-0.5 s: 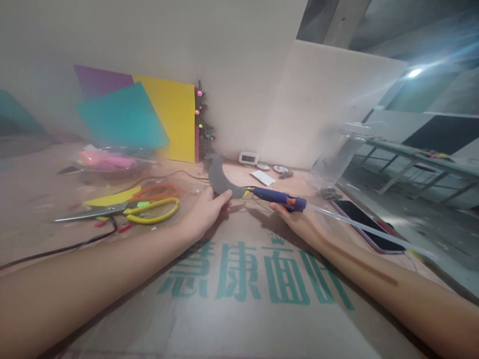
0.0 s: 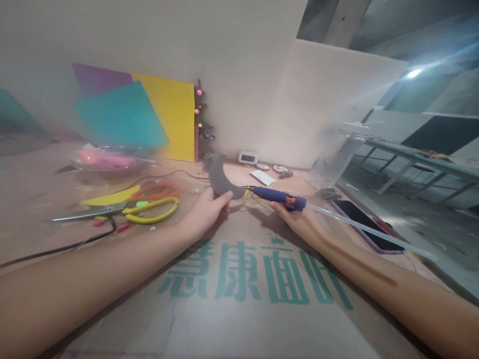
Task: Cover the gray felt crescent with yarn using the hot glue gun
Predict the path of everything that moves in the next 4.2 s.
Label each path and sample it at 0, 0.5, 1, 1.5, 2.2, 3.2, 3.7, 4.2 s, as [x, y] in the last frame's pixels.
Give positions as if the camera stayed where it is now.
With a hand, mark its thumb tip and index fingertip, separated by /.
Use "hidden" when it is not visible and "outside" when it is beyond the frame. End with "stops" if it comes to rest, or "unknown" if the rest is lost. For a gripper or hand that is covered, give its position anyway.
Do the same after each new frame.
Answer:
gray felt crescent with yellow tip: [220, 182] [221, 182] [221, 182] [227, 185] [228, 186] [226, 188] [232, 196] [224, 193]
blue hot glue gun: hidden hidden [305, 167] [300, 176] [290, 176] stops
gray yarn strand: [253, 203] [259, 202] [260, 206] [269, 211] [271, 213] [257, 211] [262, 218] [262, 212]
left hand: [233, 193]/[226, 201] [232, 192]/[226, 200] [233, 189]/[225, 198] [235, 192]/[228, 200] [237, 194]/[231, 199] [242, 201]/[236, 206] [249, 210]/[247, 213] [245, 206]/[245, 206]

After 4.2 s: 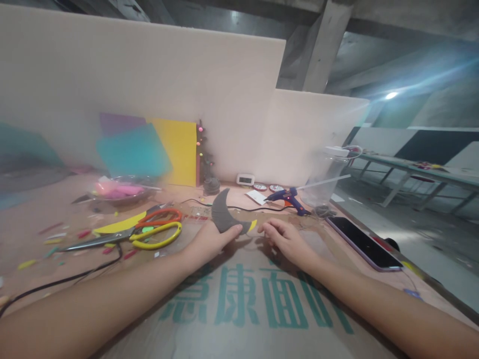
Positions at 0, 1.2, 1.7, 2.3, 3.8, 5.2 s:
gray yarn strand: [258, 233] [248, 245] [247, 245] [250, 233] [259, 230] [266, 221]
right hand: [262, 225]/[261, 236] [258, 252]/[252, 253] [258, 253]/[252, 248] [256, 243]/[253, 234] [265, 226]/[262, 229] [274, 217]/[271, 218]

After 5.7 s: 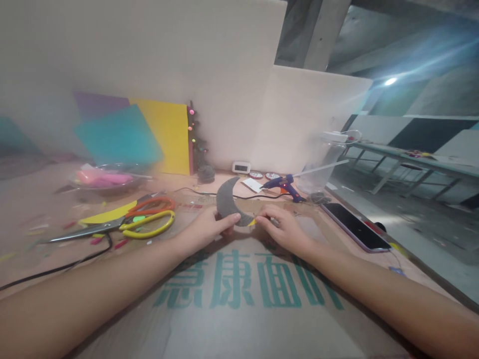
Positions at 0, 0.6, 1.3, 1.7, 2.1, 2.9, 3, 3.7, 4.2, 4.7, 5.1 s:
gray felt crescent with yellow tip: [226, 203] [225, 201] [225, 202] [229, 209] [244, 201] [241, 213] [241, 214] [242, 218] stops
gray yarn strand: [255, 220] [258, 212] [257, 216] [256, 224] [272, 222] [266, 236] [266, 237] [266, 239] stops
left hand: [242, 216]/[231, 227] [240, 212]/[230, 228] [239, 209]/[232, 226] [236, 206]/[236, 227] [237, 208]/[226, 208] [238, 213]/[239, 217] [238, 214]/[239, 218] [239, 217]/[239, 219] [238, 216]/[237, 218] [238, 221]/[235, 229] [239, 219]/[238, 224]
right hand: [257, 216]/[261, 226] [263, 210]/[262, 213] [259, 214]/[261, 215] [255, 227]/[253, 221] [272, 201]/[274, 208] [261, 212]/[262, 215] [261, 213]/[261, 217] [260, 213]/[260, 219] [258, 217]/[260, 224] [258, 221]/[259, 228] [259, 216]/[260, 225]

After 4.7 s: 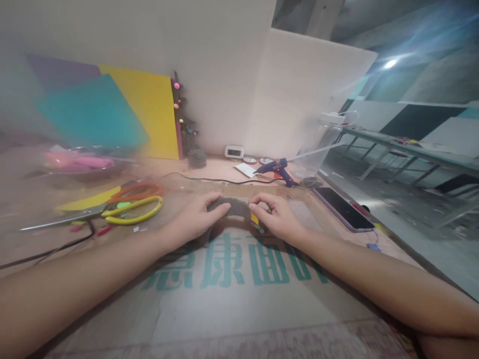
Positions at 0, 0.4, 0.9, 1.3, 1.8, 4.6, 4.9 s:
gray felt crescent with yellow tip: [234, 205] [234, 204] [232, 193] [229, 196] [223, 183] stops
gray yarn strand: [258, 225] [258, 225] [256, 215] [244, 226] [249, 212] [258, 215] [258, 215]
left hand: [230, 205]/[227, 213] [231, 203]/[230, 208] [227, 193]/[226, 190] [222, 192]/[225, 209] [228, 193]/[228, 201] [228, 194]/[220, 207] [228, 195]/[221, 209]
right hand: [250, 205]/[251, 212] [251, 200]/[253, 208] [252, 198]/[254, 202] [248, 220]/[244, 224] [241, 220]/[244, 209] [286, 173]/[293, 167] [280, 180]/[279, 169]

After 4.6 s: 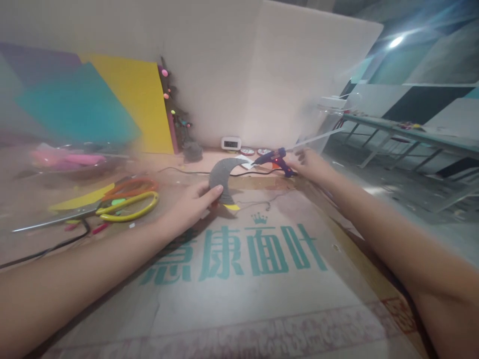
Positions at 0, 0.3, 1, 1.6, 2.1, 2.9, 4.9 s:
gray felt crescent with yellow tip: [220, 177] [220, 178] [202, 159] [197, 160] [195, 158] [197, 160] [201, 162]
blue hot glue gun: [273, 157] [273, 159] [262, 161] [248, 187] [246, 188] [250, 188] [266, 166]
gray yarn strand: [256, 206] [256, 207] [237, 188] [233, 187] [230, 187] [231, 190] [241, 188]
left hand: [224, 187]/[217, 201] [224, 188]/[218, 202] [210, 177]/[211, 181] [206, 176]/[209, 175] [206, 176]/[209, 174] [208, 176]/[211, 173] [211, 177]/[214, 177]
right hand: [285, 164]/[292, 157] [279, 171]/[278, 160] [264, 166]/[262, 167] [249, 194]/[249, 194] [249, 193]/[259, 194] [250, 195]/[257, 197] [263, 172]/[264, 175]

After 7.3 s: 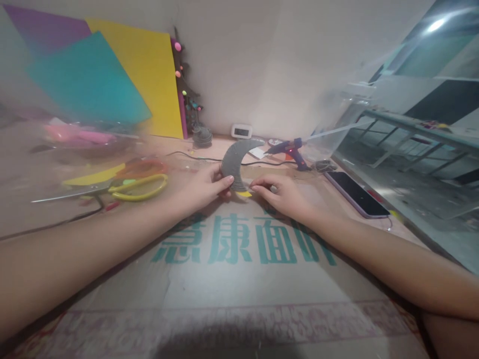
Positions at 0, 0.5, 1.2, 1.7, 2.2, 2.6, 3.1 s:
gray felt crescent with yellow tip: [231, 164] [232, 163] [223, 157] [218, 168] [217, 162] [222, 165] [227, 172]
left hand: [239, 179]/[241, 175] [239, 178]/[238, 175] [237, 177]/[234, 175] [237, 175]/[232, 182] [235, 170]/[227, 193] [240, 178]/[227, 200] [245, 187]/[227, 207]
right hand: [254, 187]/[251, 191] [264, 177]/[262, 173] [256, 185]/[256, 191] [252, 202]/[253, 203] [256, 185]/[250, 193] [256, 185]/[250, 192] [254, 189]/[254, 197]

